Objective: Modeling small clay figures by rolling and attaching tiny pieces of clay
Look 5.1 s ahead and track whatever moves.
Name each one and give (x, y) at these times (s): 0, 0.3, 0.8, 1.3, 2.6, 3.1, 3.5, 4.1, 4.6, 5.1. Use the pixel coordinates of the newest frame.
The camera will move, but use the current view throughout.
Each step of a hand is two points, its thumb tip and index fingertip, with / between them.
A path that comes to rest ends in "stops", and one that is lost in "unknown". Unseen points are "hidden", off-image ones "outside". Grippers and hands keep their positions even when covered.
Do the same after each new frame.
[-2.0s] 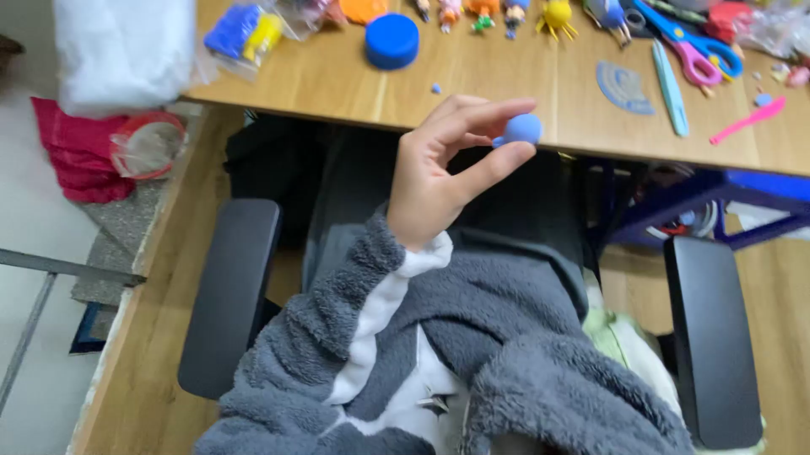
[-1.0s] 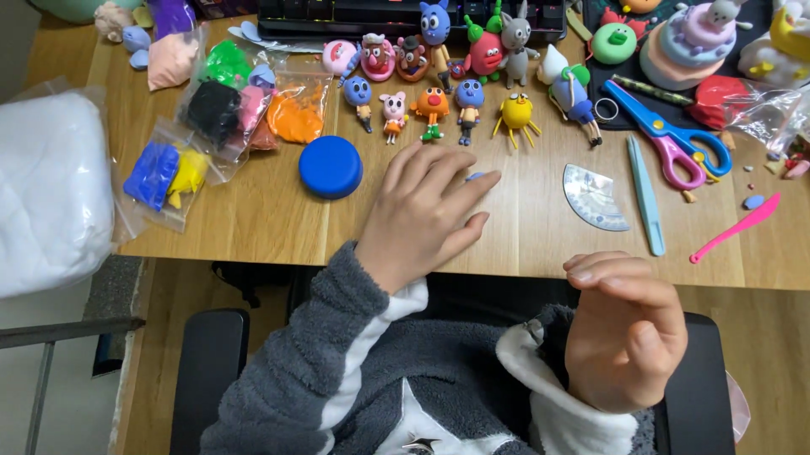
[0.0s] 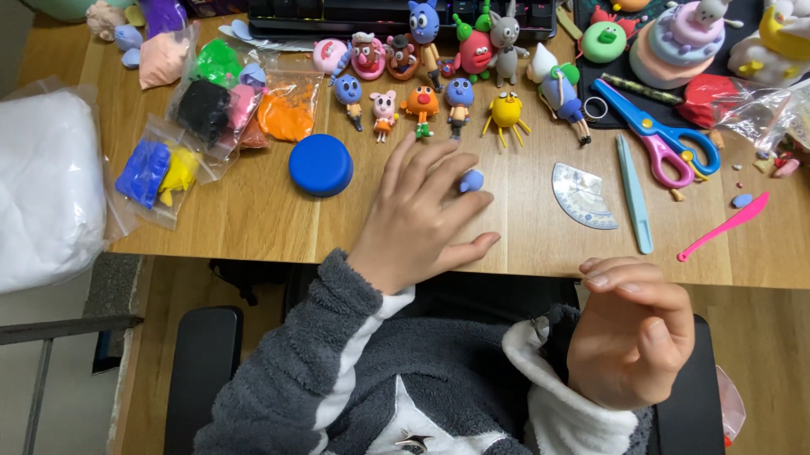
clear zip bag of white clay: (46, 190) (46, 190) (46, 190) outside (304, 389) (336, 331) (329, 384) outside (234, 453) outside
left hand: (497, 232)/(481, 199) (357, 268)/(350, 245) (98, 221)/outside outside outside/(264, 367) (274, 378)/(280, 384) (290, 425)/(305, 351) outside/(285, 401) (280, 434)/(276, 349) outside/(199, 438)
right hand: (648, 328)/(624, 297) (563, 292)/(543, 268) (507, 306)/(494, 284) (493, 379)/(485, 350) (501, 446)/(478, 391) (421, 438)/(413, 381) (404, 389)/(421, 381) (442, 404)/(445, 391) (483, 421)/(478, 447) outside

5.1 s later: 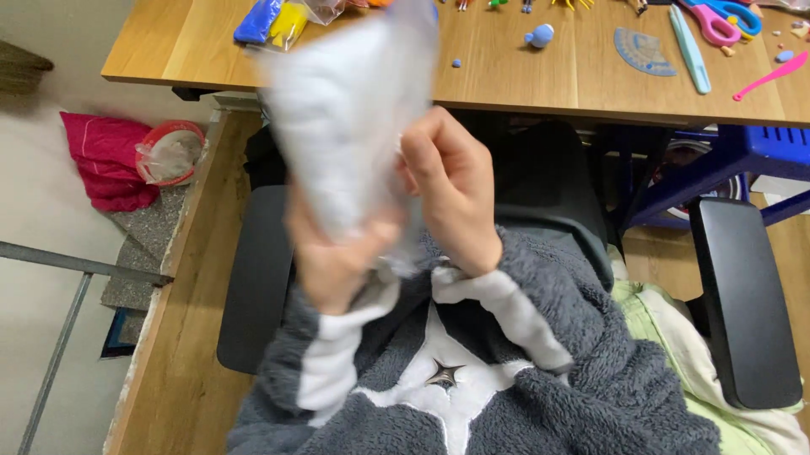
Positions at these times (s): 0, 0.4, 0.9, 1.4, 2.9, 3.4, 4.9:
clear zip bag of white clay: (344, 124) (101, 21) (154, 37) stops
left hand: (392, 224)/(326, 157) (121, 26)/outside (246, 20)/outside (523, 184)/(529, 163) (536, 192)/(542, 164) (546, 185)/(550, 184) (542, 83)/(541, 90)
right hand: (405, 133)/(404, 170) (486, 145)/(474, 127) (544, 137)/(534, 132) (531, 171)/(510, 178) (557, 175)/(543, 180) (557, 185)/(549, 190) (574, 109)/(564, 108)

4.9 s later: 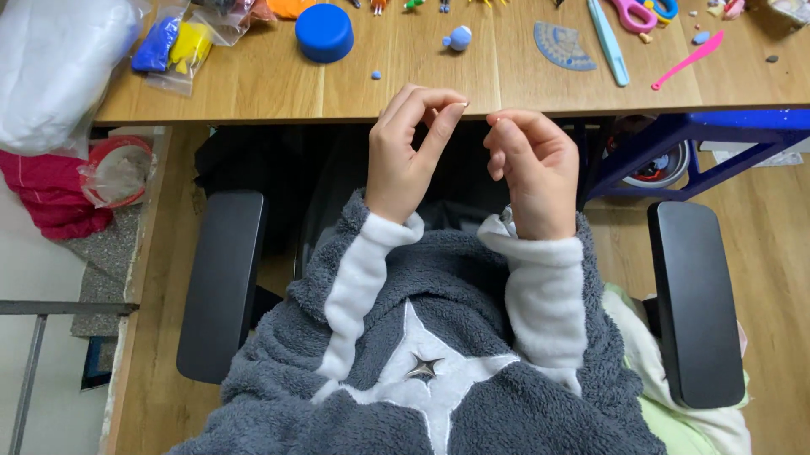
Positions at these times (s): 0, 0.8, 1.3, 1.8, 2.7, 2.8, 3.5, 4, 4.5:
left hand: (458, 107)/(460, 111) (424, 146)/(438, 177) (444, 154)/(452, 144) (443, 159)/(453, 155) (449, 162)/(456, 151) (452, 163)/(455, 154) (451, 161)/(456, 155) (446, 161)/(448, 158) (456, 166)/(447, 157)
right hand: (500, 121)/(492, 120) (515, 142)/(488, 176) (484, 156)/(478, 141) (510, 153)/(483, 160) (515, 148)/(493, 150) (504, 148)/(497, 148) (506, 149)/(496, 154) (530, 142)/(503, 156) (504, 148)/(499, 142)

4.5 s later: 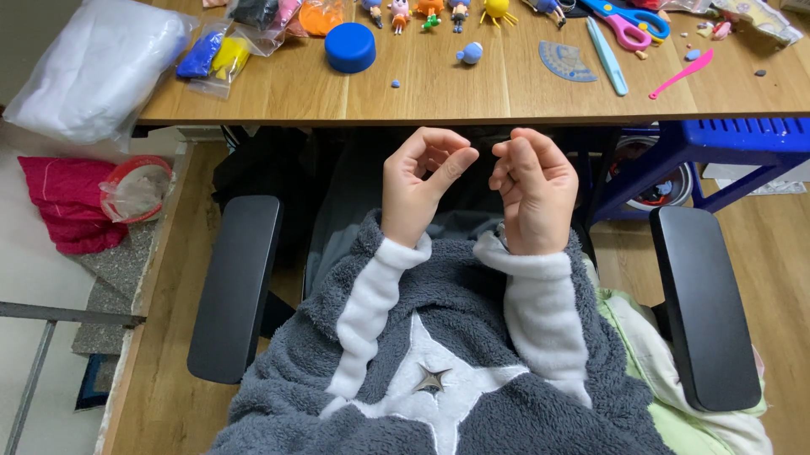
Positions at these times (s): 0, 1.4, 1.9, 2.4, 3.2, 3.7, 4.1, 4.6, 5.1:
light blue clay figure with white patch: (471, 53) (471, 53) (475, 51) (482, 47) (502, 25) (482, 20) (494, 28) (492, 23) (490, 10)
left hand: (475, 150)/(466, 143) (485, 33)/outside (480, 36)/(472, 21) (480, 41)/(476, 19) outside (494, 4)/outside (499, 17)/(495, 15) (483, 12)/(486, 21) (484, 2)/outside
right hand: (518, 138)/(513, 134) (511, 52)/(511, 35) (487, 41)/(482, 14) (480, 55)/(478, 26) (499, 7)/(496, 17) outside outside/(492, 2) outside outside

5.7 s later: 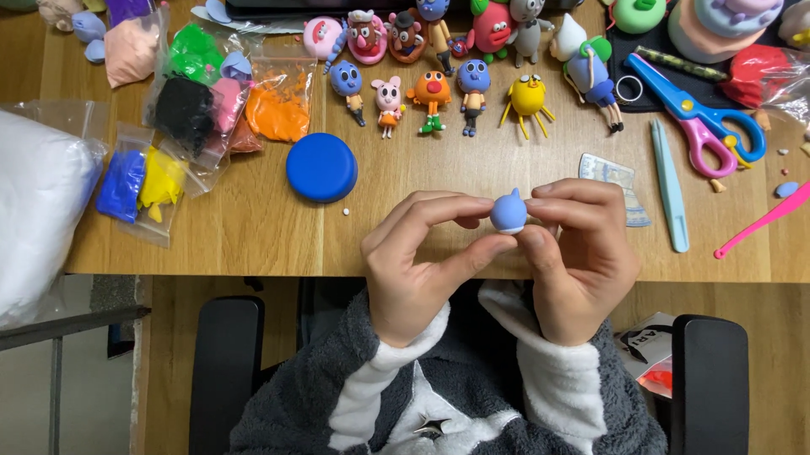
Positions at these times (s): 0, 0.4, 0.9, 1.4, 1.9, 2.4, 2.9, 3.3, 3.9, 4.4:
light blue clay figure with white patch: (509, 212) (514, 218) (507, 236) (503, 237) (500, 237) (478, 200) stops
left hand: (509, 241)/(486, 206) (505, 243)/(490, 218) (512, 261)/(510, 215) (511, 261)/(500, 216) (513, 261)/(497, 221) (486, 206)/(490, 188) (489, 218)/(487, 186) (390, 241)/(390, 182) (338, 222)/(332, 212) (342, 214)/(340, 209)
right hand: (533, 224)/(535, 207) (546, 230)/(533, 215) (537, 275)/(540, 236) (516, 298)/(536, 234) (505, 295)/(529, 250) (546, 231)/(552, 201) (532, 238)/(550, 201) (545, 215)/(547, 200) (538, 200)/(558, 215) (550, 208)/(571, 219)

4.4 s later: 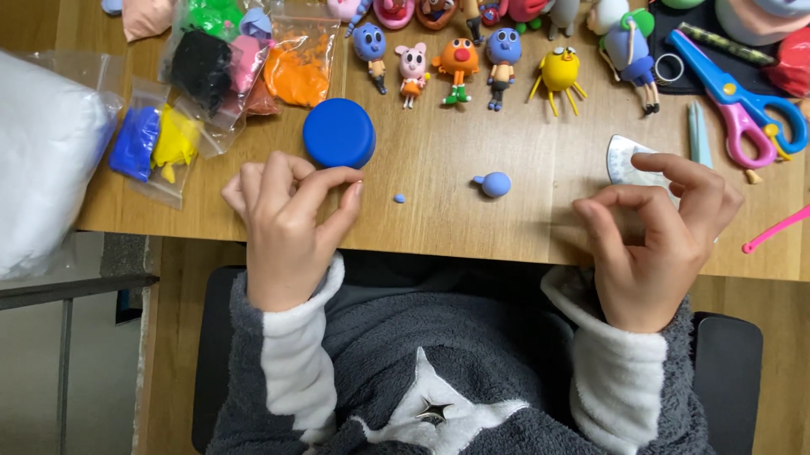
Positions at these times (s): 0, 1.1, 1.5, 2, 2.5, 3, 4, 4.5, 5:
tiny white clay piece: hidden hidden hidden (556, 207) hidden hidden (537, 205) (552, 191) (581, 186)
left hand: (358, 184)/(356, 178) (462, 143)/(472, 123) (546, 224)/(559, 204) (539, 200)/(554, 185) (544, 205)/(552, 200) (526, 190)/(541, 195) (527, 193)/(528, 195) (536, 185)/(522, 190) (547, 184)/(548, 173)
right hand: (577, 189)/(598, 202) (599, 192)/(600, 200) (555, 222)/(550, 209) (564, 206)/(555, 194) (551, 213)/(548, 205) (538, 207)/(539, 194) (538, 199)/(545, 191) (572, 194)/(566, 195) (609, 189)/(578, 192)

